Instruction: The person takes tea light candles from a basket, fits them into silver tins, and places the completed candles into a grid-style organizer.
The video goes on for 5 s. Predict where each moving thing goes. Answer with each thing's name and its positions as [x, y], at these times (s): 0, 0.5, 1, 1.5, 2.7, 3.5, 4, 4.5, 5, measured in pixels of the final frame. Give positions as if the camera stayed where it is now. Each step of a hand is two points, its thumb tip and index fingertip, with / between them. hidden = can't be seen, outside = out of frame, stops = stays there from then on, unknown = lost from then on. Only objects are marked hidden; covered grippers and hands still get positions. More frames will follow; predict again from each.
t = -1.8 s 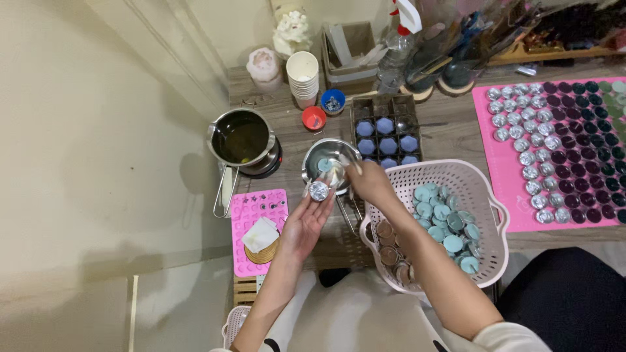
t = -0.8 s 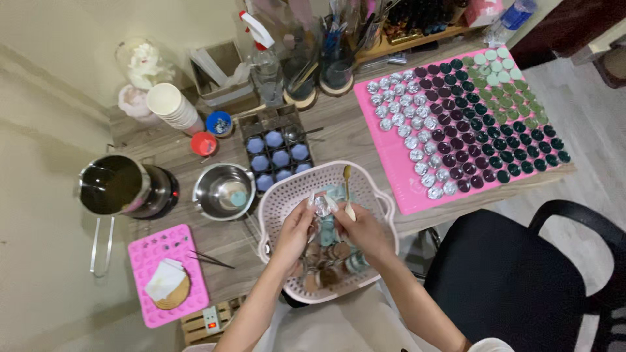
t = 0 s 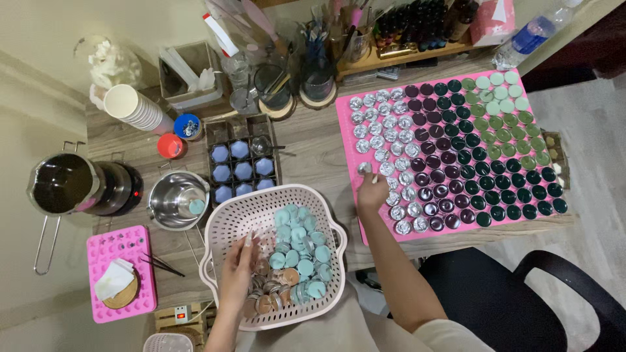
gold spoon with white handle: [379, 173] [390, 173] [391, 174] [386, 187] [290, 210] [287, 213] [313, 204] [295, 201] [187, 199]
silver tea light tin: hidden hidden hidden hidden [280, 223] [285, 226] [300, 223] [252, 227] [177, 261]
light blue wax candle: hidden hidden hidden [283, 216] [286, 217] [290, 220] [305, 217] [248, 213] [197, 209]
left hand: [248, 244]/[250, 238] [240, 248]/[248, 240] [249, 255]/[245, 247] [279, 227]/[267, 218] [271, 225]/[271, 216] [275, 228]/[290, 225] [291, 225]/[300, 214] [238, 235]/[245, 218] [159, 273]/[168, 250]
right hand: [370, 172]/[369, 178] [379, 176]/[372, 176] [380, 175]/[373, 174] [377, 201]/[366, 203] [288, 224]/[291, 220] [290, 232]/[289, 232] [309, 226]/[304, 234] [299, 212]/[306, 216] [188, 200]/[197, 200]

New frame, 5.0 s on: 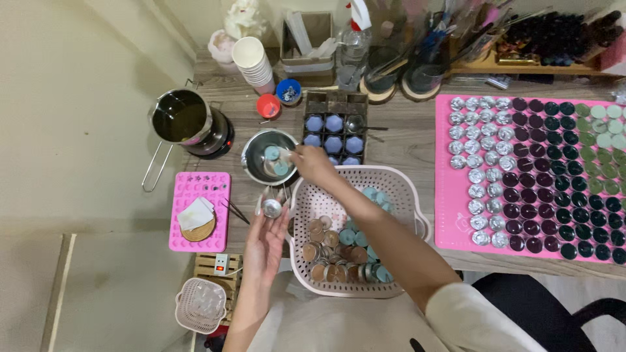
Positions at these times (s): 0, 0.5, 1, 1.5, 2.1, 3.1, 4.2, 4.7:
gold spoon with white handle: [287, 154] [373, 183] [472, 196] [461, 194] [471, 191] [443, 205] stops
silver tea light tin: [272, 207] [354, 192] [450, 192] [449, 183] [458, 169] stops
left hand: [260, 212]/[267, 195] [347, 194]/[359, 178] [384, 198]/[382, 186] [348, 202]/[350, 201] [341, 204]/[344, 206] [342, 222]/[329, 210] [358, 204]/[355, 195] [335, 194]/[340, 194]
right hand: [289, 156]/[293, 158] [371, 198]/[366, 206] [459, 195]/[453, 200] [458, 192]/[451, 201] [471, 188]/[461, 190] [444, 208]/[450, 211] [434, 206]/[442, 200] [351, 219]/[363, 205]

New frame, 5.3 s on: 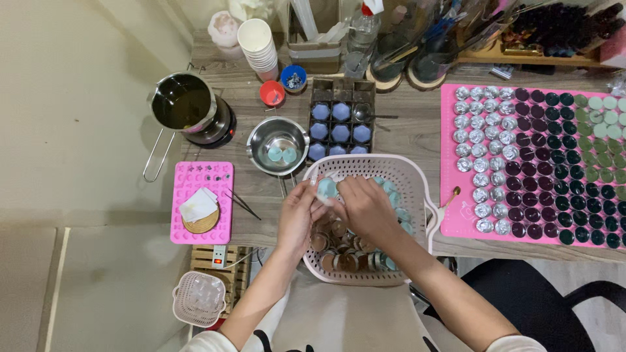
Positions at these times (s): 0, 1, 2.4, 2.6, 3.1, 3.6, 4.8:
silver tea light tin: [326, 193] [278, 192] [253, 162] hidden hidden hidden [280, 164]
light blue wax candle: [327, 189] [294, 189] [283, 165] [281, 174] [274, 173] [275, 171] [306, 170]
left hand: [311, 184]/[320, 182] [266, 185]/[281, 180] [236, 155]/[255, 152] [240, 156]/[260, 159] [231, 153]/[253, 169] [236, 152]/[249, 169] [270, 157]/[282, 154]
right hand: [330, 203]/[342, 193] [286, 191]/[290, 197] [261, 160]/[259, 174] [251, 159]/[252, 174] [242, 160]/[246, 178] [242, 158]/[241, 174] [285, 161]/[288, 175]

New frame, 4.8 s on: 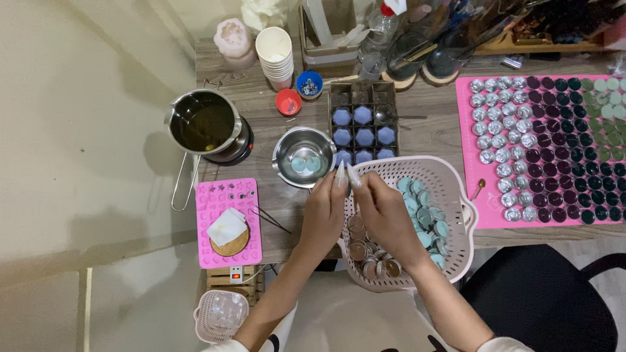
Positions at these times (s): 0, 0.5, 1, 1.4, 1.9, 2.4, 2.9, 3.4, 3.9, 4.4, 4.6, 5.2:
silver tea light tin: [348, 186] [348, 194] [344, 195] [342, 196] [326, 187] [286, 194] [288, 197] [366, 200] [455, 198] [526, 200] [540, 198] [495, 200]
light blue wax candle: [348, 183] [347, 191] [342, 192] [342, 192] [373, 182] [308, 161] [308, 148] stops
left hand: [339, 180]/[343, 173] [336, 181]/[351, 196] [330, 176]/[350, 198] [329, 174]/[351, 182] [325, 176]/[343, 188] [271, 187]/[297, 180] [268, 189]/[295, 183] [351, 187]/[370, 191] [436, 192]/[443, 202] [513, 200]/[509, 198] [532, 193]/[531, 190] [508, 189]/[497, 193]
right hand: [359, 184]/[359, 197] [358, 183]/[360, 192] [357, 186]/[354, 200] [358, 189]/[352, 203] [393, 176]/[377, 193] [310, 157]/[316, 160] [306, 192]/[301, 163] [372, 218]/[371, 184] [460, 213]/[468, 187] [530, 212]/[539, 193] [542, 213]/[556, 188] [505, 208]/[495, 203]

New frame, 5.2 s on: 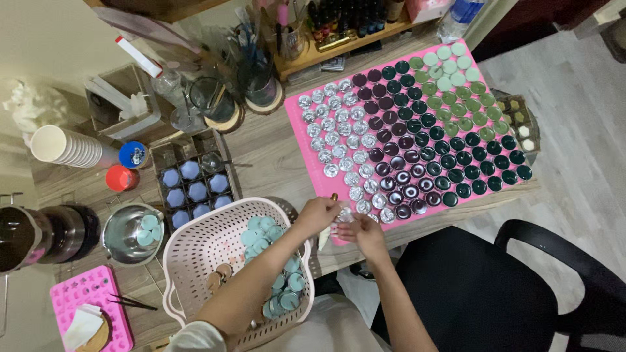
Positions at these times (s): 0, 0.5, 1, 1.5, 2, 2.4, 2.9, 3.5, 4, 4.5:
gold spoon with white handle: [328, 223] [310, 202] [305, 211] stops
silver tea light tin: [344, 214] [339, 201] [339, 187] [341, 181] stops
silver tea light tin: hidden hidden hidden hidden hidden hidden hidden hidden [221, 267] [142, 303]
light blue wax candle: hidden hidden hidden hidden hidden hidden hidden [249, 238] [247, 247] [201, 255]
left hand: [340, 205]/[337, 210] [323, 217]/[317, 204] [259, 236]/[251, 222] [221, 271]/[213, 259] [220, 254]/[217, 248] [252, 242]/[244, 240] [257, 253]/[242, 241] [242, 248]/[236, 240] [212, 268]/[224, 257] [118, 310]/[136, 305]
right hand: [353, 220]/[349, 215] [342, 206]/[338, 207] [340, 195]/[337, 198] [326, 216]/[316, 226] [298, 233]/[296, 236] [289, 238]/[290, 238] [297, 235]/[298, 235] [278, 254]/[282, 250] [229, 273]/[236, 271] [156, 304]/[169, 308]

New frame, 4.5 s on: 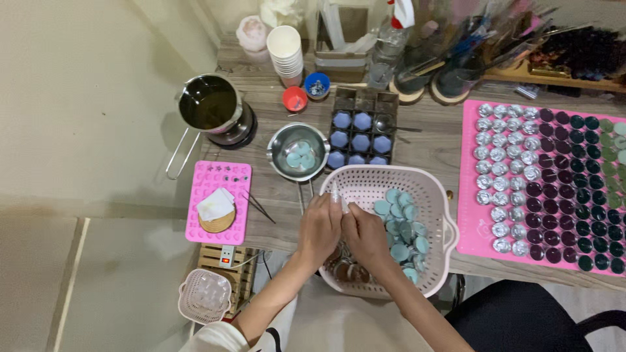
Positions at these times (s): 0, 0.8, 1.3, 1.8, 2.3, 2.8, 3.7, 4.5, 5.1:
silver tea light tin: [340, 203] [269, 171] [253, 170] [238, 172] [241, 162] [393, 188] [490, 213] [504, 210] [504, 210]
light blue wax candle: [352, 193] [291, 171] [278, 173] [317, 137] [299, 158] [308, 155] stops
left hand: [336, 198]/[339, 203] [253, 171]/[271, 168] [240, 157]/[262, 161] [222, 166]/[245, 175] [231, 166]/[242, 154] [357, 199]/[358, 161] [389, 214]/[385, 200] [392, 200]/[384, 197] [376, 200]/[374, 195]
right hand: [346, 211]/[349, 220] [273, 164]/[272, 182] [258, 165]/[252, 177] [297, 130]/[287, 143] [291, 158]/[298, 149] [406, 199]/[393, 202] [494, 217]/[480, 221] [523, 222]/[513, 222] [438, 217]/[448, 216]

